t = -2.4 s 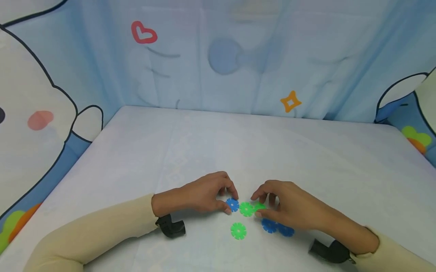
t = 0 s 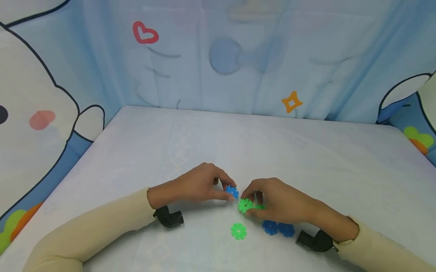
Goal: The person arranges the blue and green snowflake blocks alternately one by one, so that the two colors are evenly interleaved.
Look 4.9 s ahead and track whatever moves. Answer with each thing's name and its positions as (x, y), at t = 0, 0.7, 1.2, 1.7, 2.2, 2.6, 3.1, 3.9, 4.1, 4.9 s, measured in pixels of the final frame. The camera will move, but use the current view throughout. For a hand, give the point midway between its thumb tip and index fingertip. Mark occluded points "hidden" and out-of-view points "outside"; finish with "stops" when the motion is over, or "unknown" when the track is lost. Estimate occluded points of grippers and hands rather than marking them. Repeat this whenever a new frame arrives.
blue snowflake block: (232, 193) (214, 156) (210, 161) stops
green snowflake block: (245, 206) (234, 156) (225, 160) (223, 162) stops
left hand: (246, 193) (229, 158) (225, 161) stops
right hand: (256, 204) (246, 158) (236, 161) stops

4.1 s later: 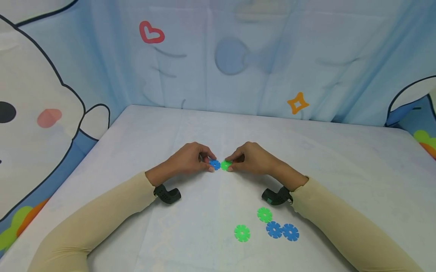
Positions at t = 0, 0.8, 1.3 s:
right hand: (239, 165) (238, 163) (249, 193)

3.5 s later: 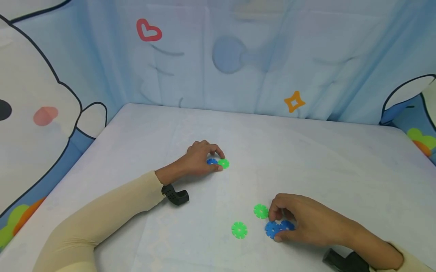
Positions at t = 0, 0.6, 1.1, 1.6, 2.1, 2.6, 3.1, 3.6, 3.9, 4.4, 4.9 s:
blue snowflake block: (272, 230) (269, 234) (268, 230) (269, 231) (270, 180) (247, 153) (242, 155) (238, 164) (236, 165) stops
right hand: (284, 227) (279, 234) (276, 228) (276, 230) (280, 179) (258, 153) (253, 155) (250, 164) stops

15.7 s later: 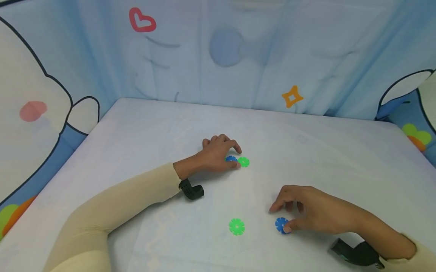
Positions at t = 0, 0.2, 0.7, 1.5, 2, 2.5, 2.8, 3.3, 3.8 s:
blue snowflake block: (282, 225) (282, 225) (283, 225) (284, 229) (283, 231) (280, 224) (273, 203) (259, 160) (257, 159)
right hand: (285, 217) (292, 224) (291, 223) (293, 226) (293, 227) (291, 219) (284, 200) (270, 160) (269, 157)

